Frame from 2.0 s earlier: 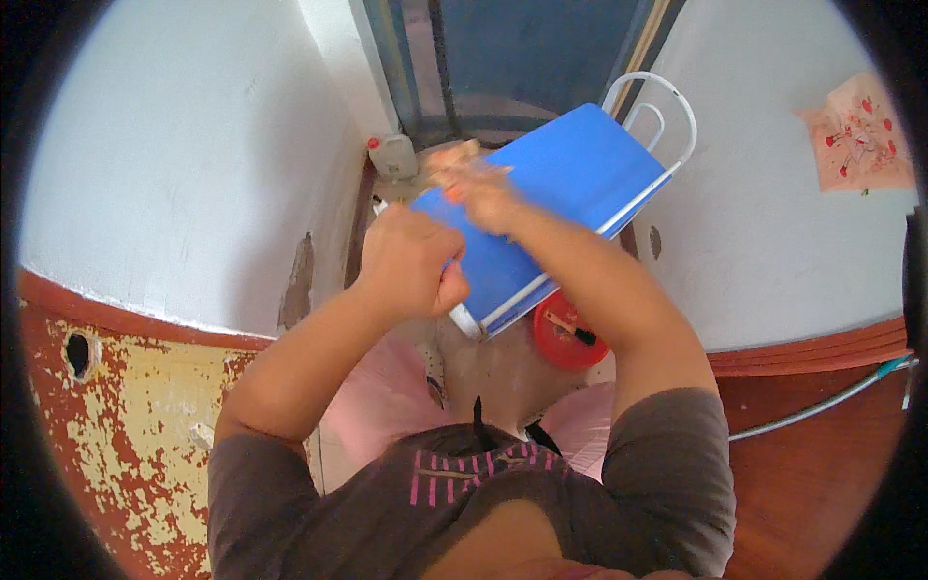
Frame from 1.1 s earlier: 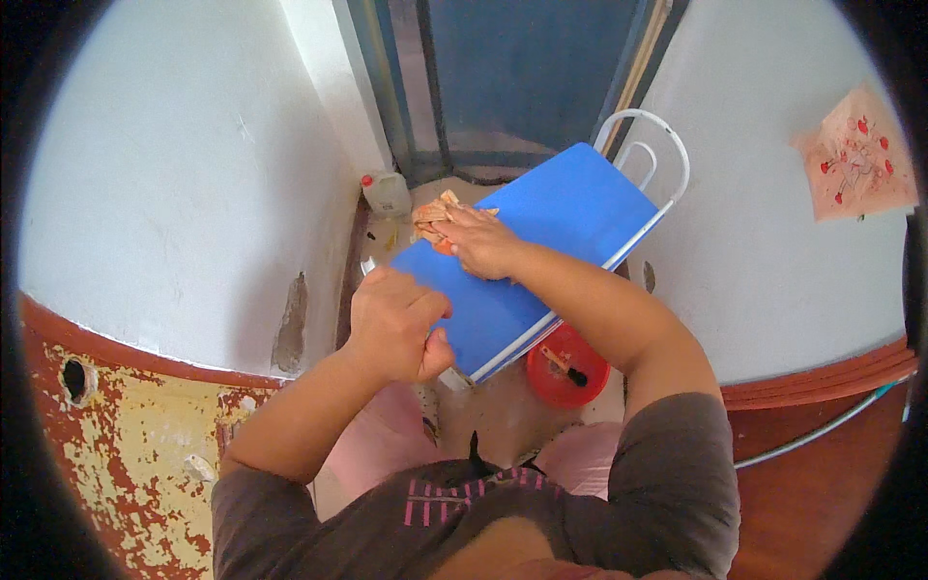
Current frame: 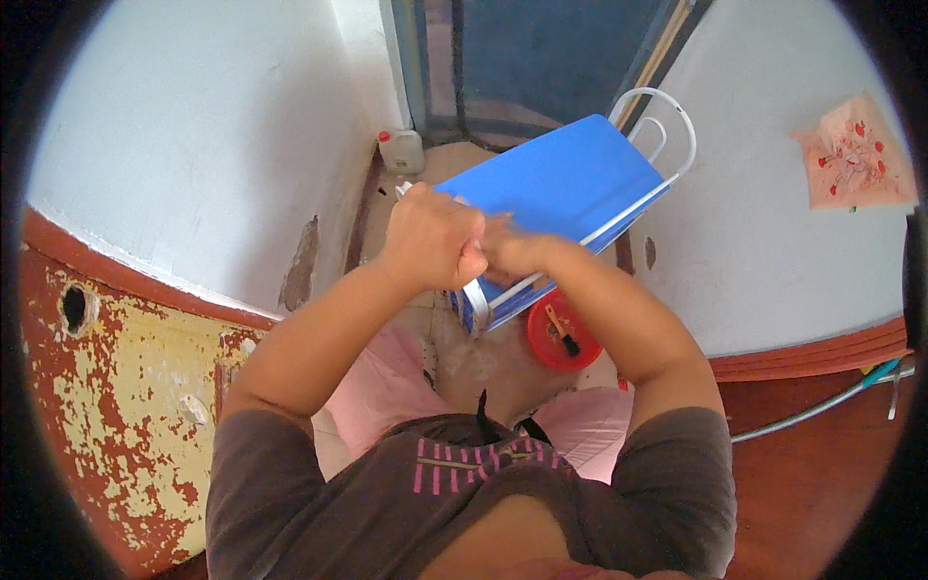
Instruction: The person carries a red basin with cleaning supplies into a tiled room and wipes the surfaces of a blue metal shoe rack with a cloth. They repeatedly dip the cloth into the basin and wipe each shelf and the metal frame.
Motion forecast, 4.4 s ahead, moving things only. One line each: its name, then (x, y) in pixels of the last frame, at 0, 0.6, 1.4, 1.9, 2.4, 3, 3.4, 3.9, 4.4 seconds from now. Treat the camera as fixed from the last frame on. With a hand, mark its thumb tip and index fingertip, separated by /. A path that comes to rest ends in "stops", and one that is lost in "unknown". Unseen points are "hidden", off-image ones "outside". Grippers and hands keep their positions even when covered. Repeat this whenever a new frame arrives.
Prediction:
blue shoe rack with white metal frame: (551, 200) (523, 203) (547, 255) (548, 236) (574, 234) (575, 223) (587, 223) (574, 218) (578, 226)
orange patterned cloth: (493, 246) (584, 176) (651, 272) (569, 241) (493, 270) (542, 260) (650, 221) (613, 233) (509, 331)
right hand: (483, 269)/(455, 249) (564, 197)/(565, 174) (667, 268)/(661, 248) (560, 268)/(559, 240) (493, 309)/(480, 294) (538, 271)/(536, 259) (684, 209)/(676, 205) (642, 183)/(631, 186) (515, 301)/(512, 286)

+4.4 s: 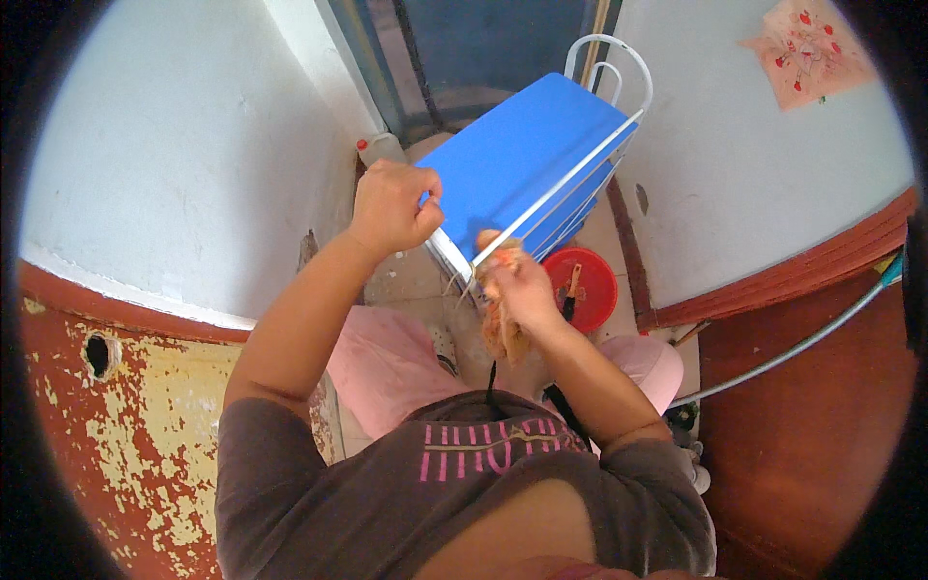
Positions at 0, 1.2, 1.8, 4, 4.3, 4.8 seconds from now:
blue shoe rack with white metal frame: (529, 167) (510, 120) (498, 179) (508, 109) (499, 121) (507, 120)
orange patterned cloth: (500, 290) (625, 185) (458, 59) (478, 145) (472, 88) (488, 93)
left hand: (426, 203)/(430, 196) (587, 158)/(577, 159) (442, 38)/(475, 32) (494, 179)/(510, 162) (490, 97)/(490, 92) (468, 78)/(470, 89)
right hand: (498, 259)/(494, 247) (612, 137)/(608, 155) (474, 86)/(479, 47) (570, 152)/(581, 164) stops

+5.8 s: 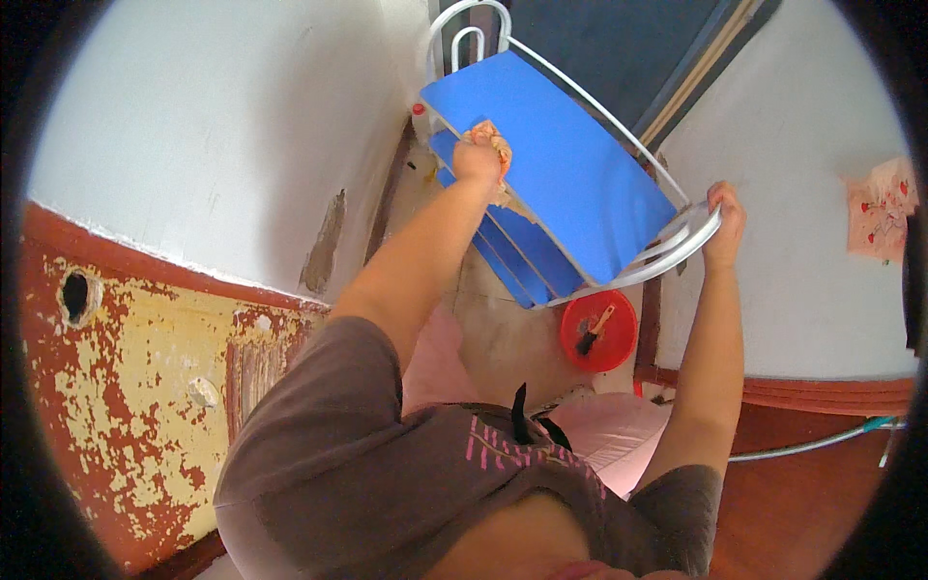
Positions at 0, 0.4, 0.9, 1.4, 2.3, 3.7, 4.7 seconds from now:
orange patterned cloth: (492, 148) (542, 198) (554, 261) (488, 202) (595, 236) (612, 206) (525, 152)
left hand: (485, 135)/(484, 150) (530, 170)/(540, 176) (542, 218)/(555, 224) (494, 192)/(484, 179) (518, 200)/(516, 201) (463, 148)/(470, 169) (479, 133)/(486, 155)
right hand: (733, 201)/(717, 211) (714, 177)/(726, 172) (732, 170)/(750, 164) (738, 160)/(751, 152) (560, 221)/(576, 207) (580, 190)/(597, 172) (495, 137)/(500, 128)

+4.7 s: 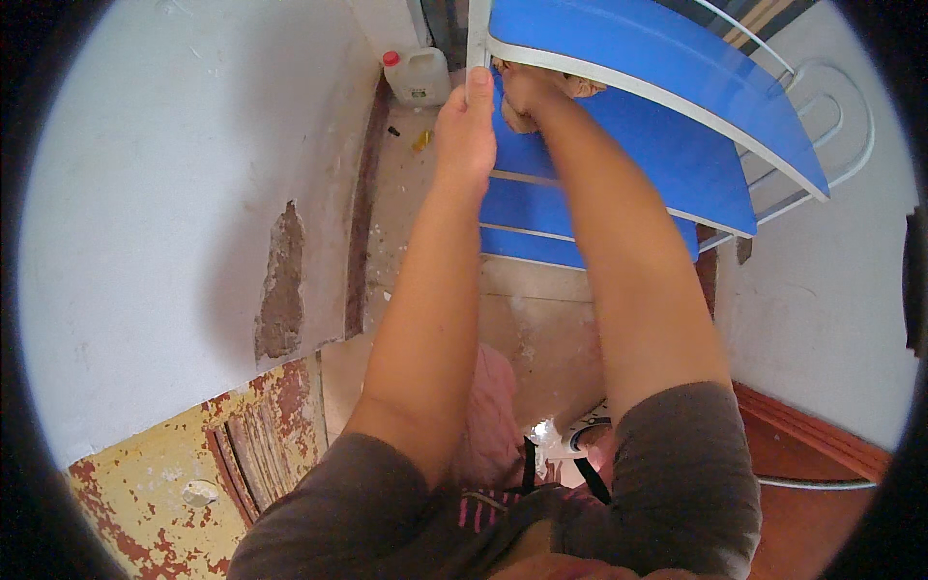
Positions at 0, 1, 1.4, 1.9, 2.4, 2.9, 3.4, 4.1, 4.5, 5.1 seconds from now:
blue shoe rack with white metal frame: (624, 116) (629, 129) (642, 128) (628, 132) (641, 136) (641, 140) (634, 138) (631, 132) (644, 128) (646, 123)
orange patterned cloth: (548, 90) (702, 151) (715, 169) (709, 167) (710, 157) (703, 159) (720, 190) (716, 161) (542, 124) (562, 156)
left hand: (473, 70)/(492, 106) (461, 70)/(484, 102) (469, 65)/(486, 88) (456, 72)/(475, 107) (462, 72)/(483, 110) (455, 76)/(476, 116) (450, 71)/(473, 109) (464, 78)/(477, 104) (478, 76)/(490, 104) (472, 76)/(483, 115)
right hand: (499, 72)/(503, 59) (703, 114)/(717, 106) (718, 144)/(724, 129) (713, 137)/(715, 123) (707, 121)/(715, 109) (704, 128)/(706, 118) (729, 188)/(738, 175) (699, 131)/(709, 114) (536, 94)/(539, 81) (566, 197)/(581, 159)

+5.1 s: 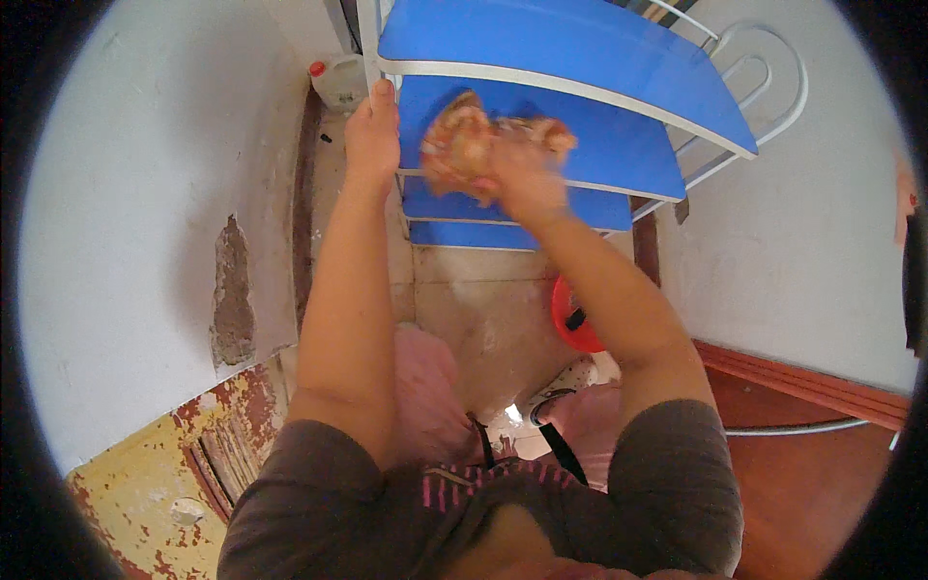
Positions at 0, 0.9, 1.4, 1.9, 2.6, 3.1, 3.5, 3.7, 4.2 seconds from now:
orange patterned cloth: (478, 145) (438, 136) (635, 134) (437, 132) (449, 238) (502, 163) (781, 210) (793, 169) (745, 132)
left hand: (384, 82)/(399, 116) (377, 84)/(397, 114) (386, 91)/(401, 111) (396, 86)/(408, 109) (379, 121)/(389, 132) (376, 120)/(390, 145) (374, 112)/(390, 136) (367, 105)/(383, 129) (361, 79)/(379, 109)
right hand: (485, 183)/(497, 145) (424, 156)/(426, 124) (575, 83)/(588, 67) (407, 101)/(412, 82) (466, 224)/(448, 204) (565, 109)/(540, 117) (823, 209)/(806, 186) (824, 166)/(807, 147) (767, 121)/(756, 118)

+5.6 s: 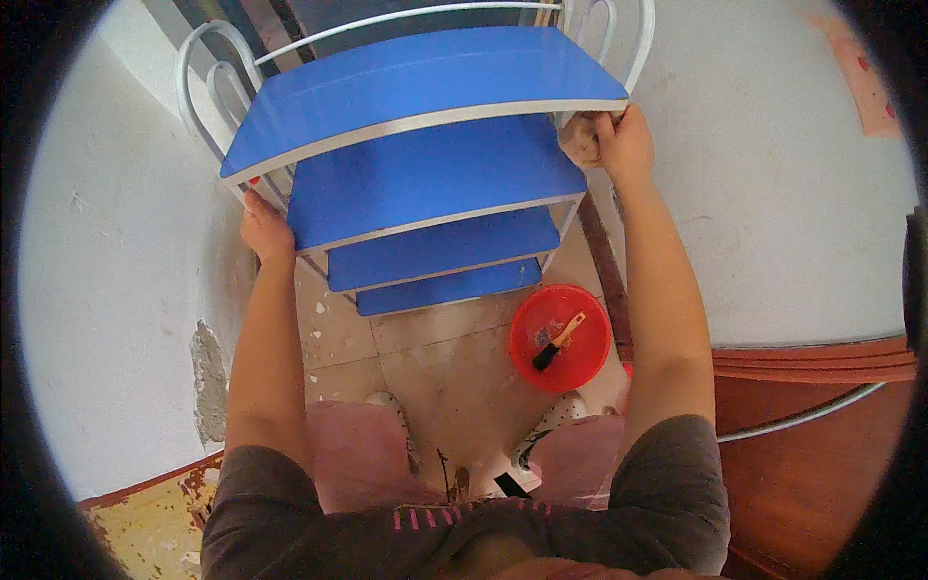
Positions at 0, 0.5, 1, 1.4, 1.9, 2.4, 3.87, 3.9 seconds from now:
blue shoe rack with white metal frame: (432, 157) (427, 159) (423, 159) (421, 160) (421, 162) (417, 156) (400, 216) (402, 219)
orange patterned cloth: (584, 139) (575, 170) (546, 229) (569, 176) (614, 134) (558, 125) (532, 308) (549, 301)
left hand: (252, 189)/(269, 205) (248, 188)/(270, 203) (238, 182)/(258, 193) (242, 177)/(261, 189) (242, 182)/(259, 190) (236, 186)/(265, 201) (452, 199)/(425, 139) (456, 202)/(425, 141)
right hand: (596, 115)/(610, 119) (579, 166)/(580, 167) (565, 214)/(561, 200) (564, 188)/(571, 177) (623, 117)/(607, 113) (577, 99)/(555, 99) (558, 291)/(540, 276) (574, 285)/(553, 270)

